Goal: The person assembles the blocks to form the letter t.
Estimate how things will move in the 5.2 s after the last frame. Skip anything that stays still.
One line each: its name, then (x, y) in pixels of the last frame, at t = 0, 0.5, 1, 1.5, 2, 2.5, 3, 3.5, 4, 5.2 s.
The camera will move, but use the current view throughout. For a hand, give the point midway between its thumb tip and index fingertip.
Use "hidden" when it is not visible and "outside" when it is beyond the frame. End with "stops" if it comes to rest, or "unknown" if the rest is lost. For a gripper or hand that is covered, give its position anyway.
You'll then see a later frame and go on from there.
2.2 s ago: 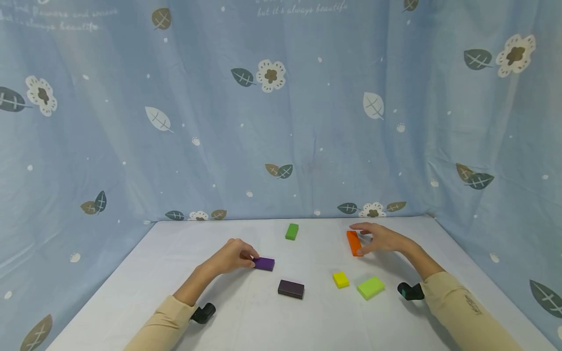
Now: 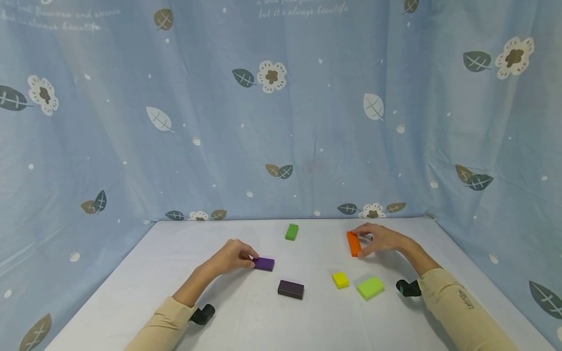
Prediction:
long orange block: (354, 244) (354, 244) (355, 245) (354, 243) (353, 241) (351, 239) (347, 238) (344, 238) (339, 239) (328, 245)
right hand: (355, 246) (354, 247) (355, 247) (355, 246) (354, 244) (351, 242) (347, 241) (344, 241) (339, 243) (326, 248)

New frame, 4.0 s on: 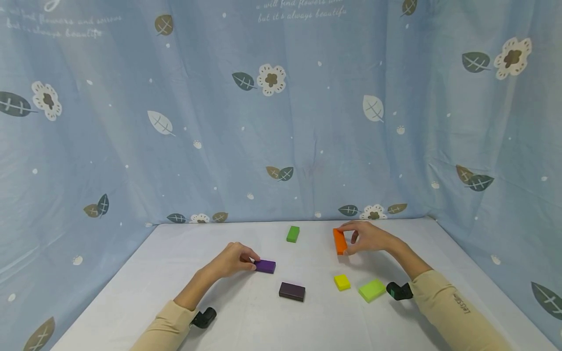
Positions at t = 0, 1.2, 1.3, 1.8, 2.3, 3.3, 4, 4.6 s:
long orange block: (340, 241) (328, 247) (327, 247) (325, 249) (321, 254) (314, 261) stops
right hand: (340, 244) (327, 250) (326, 250) (323, 253) (320, 257) (312, 265) (310, 268) (311, 270)

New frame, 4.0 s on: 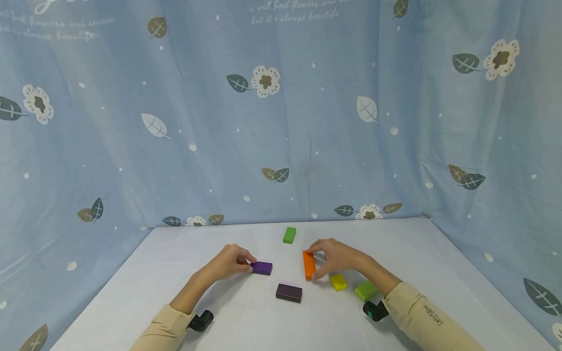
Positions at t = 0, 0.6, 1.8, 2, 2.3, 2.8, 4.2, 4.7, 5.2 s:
purple block: (262, 267) (262, 267) (262, 267) (262, 267) (262, 267) (262, 267) (264, 264) (268, 258) (274, 255)

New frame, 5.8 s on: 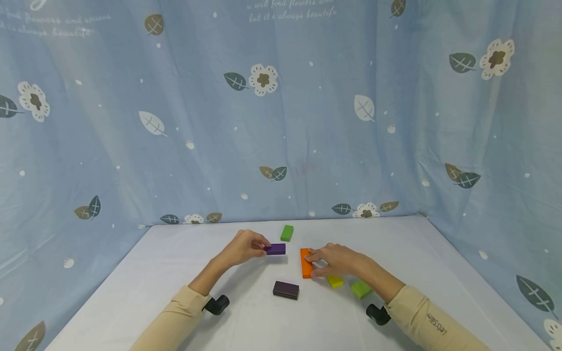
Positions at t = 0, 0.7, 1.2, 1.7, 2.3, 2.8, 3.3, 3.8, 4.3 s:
purple block: (275, 249) (282, 244) (287, 243) (292, 243) (295, 242) stops
left hand: (266, 253) (273, 248) (278, 246) (283, 246) (286, 246) stops

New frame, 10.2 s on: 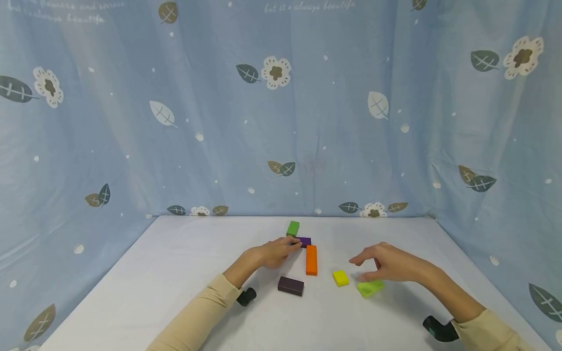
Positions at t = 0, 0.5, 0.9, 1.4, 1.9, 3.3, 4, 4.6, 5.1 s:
right hand: (355, 275) (365, 278) (370, 279) (371, 283) stops

